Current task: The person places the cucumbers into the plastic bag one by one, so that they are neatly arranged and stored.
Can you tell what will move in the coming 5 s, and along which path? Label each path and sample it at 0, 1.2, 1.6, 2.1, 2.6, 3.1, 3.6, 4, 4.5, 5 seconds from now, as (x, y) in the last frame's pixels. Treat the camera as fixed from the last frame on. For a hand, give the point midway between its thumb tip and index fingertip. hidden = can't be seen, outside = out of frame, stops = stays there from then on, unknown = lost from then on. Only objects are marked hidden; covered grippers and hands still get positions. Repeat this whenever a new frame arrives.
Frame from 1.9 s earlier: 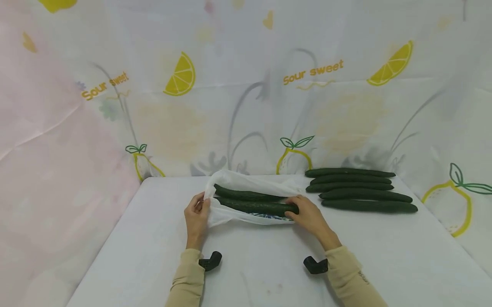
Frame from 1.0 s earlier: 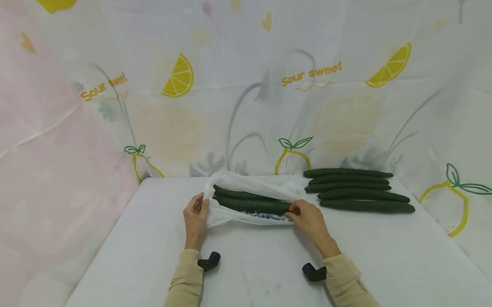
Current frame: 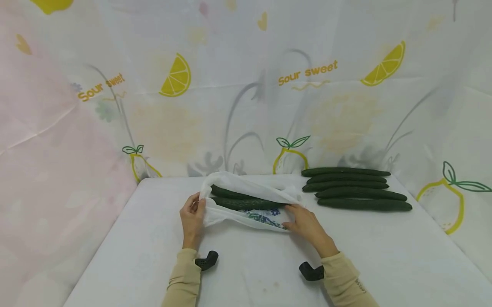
right hand: (281, 216) (280, 190) (303, 190) (353, 195) (381, 203) stops

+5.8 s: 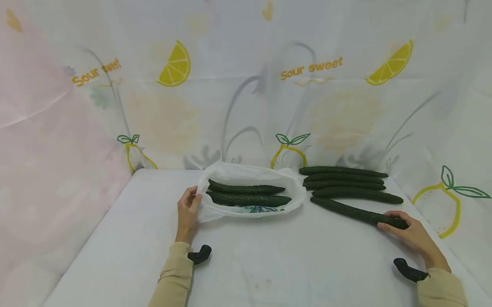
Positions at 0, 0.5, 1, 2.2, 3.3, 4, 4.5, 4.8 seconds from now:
long straight green cucumber: (359, 214) (360, 215) (365, 213) (355, 196) (329, 198) (312, 195) (299, 194) (293, 194)
right hand: (381, 219) (381, 220) (387, 218) (379, 200) (350, 198) (333, 196) (320, 196) (313, 195)

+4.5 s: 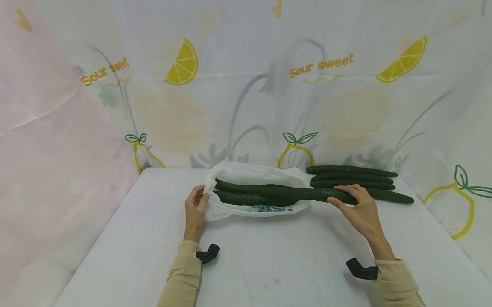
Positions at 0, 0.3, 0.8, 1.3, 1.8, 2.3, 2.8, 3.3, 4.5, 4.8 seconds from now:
long straight green cucumber: (307, 194) (302, 194) (291, 192) (282, 192) (274, 191) (268, 191) (263, 190) (257, 188) (251, 188) (250, 189)
right hand: (329, 195) (322, 195) (312, 194) (303, 193) (295, 192) (289, 190) (283, 189) (274, 187) (267, 186) (266, 187)

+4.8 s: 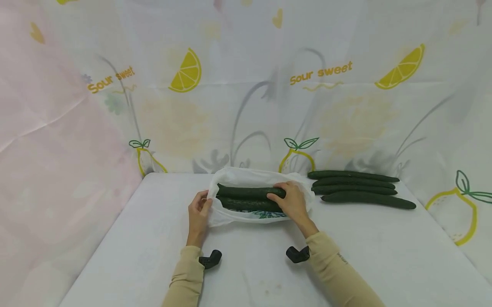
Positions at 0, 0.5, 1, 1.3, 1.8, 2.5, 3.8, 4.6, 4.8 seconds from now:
right hand: (267, 191) (267, 192) (267, 193) (267, 193) (270, 195) (275, 202) (324, 191) (346, 192) (352, 193)

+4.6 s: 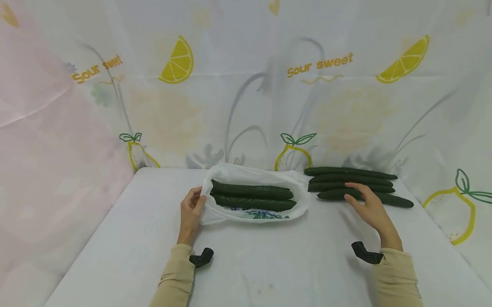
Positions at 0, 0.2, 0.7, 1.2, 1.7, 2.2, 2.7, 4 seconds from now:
long curved green cucumber: (366, 195) (366, 195) (366, 195) (366, 195) (362, 195) (362, 198) (364, 200) (365, 206)
right hand: (343, 190) (349, 191) (364, 192) (372, 195) (382, 195) (384, 200) (386, 206) (390, 210)

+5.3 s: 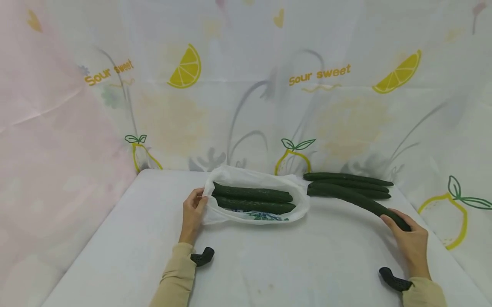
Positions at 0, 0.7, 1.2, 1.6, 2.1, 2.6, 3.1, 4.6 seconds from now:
long curved green cucumber: (361, 200) (353, 198) (344, 194) (332, 194) (318, 196) (307, 196) (301, 197) (272, 206)
right hand: (385, 213) (375, 207) (370, 203) (356, 202) (343, 202) (334, 201) (330, 201) (299, 206)

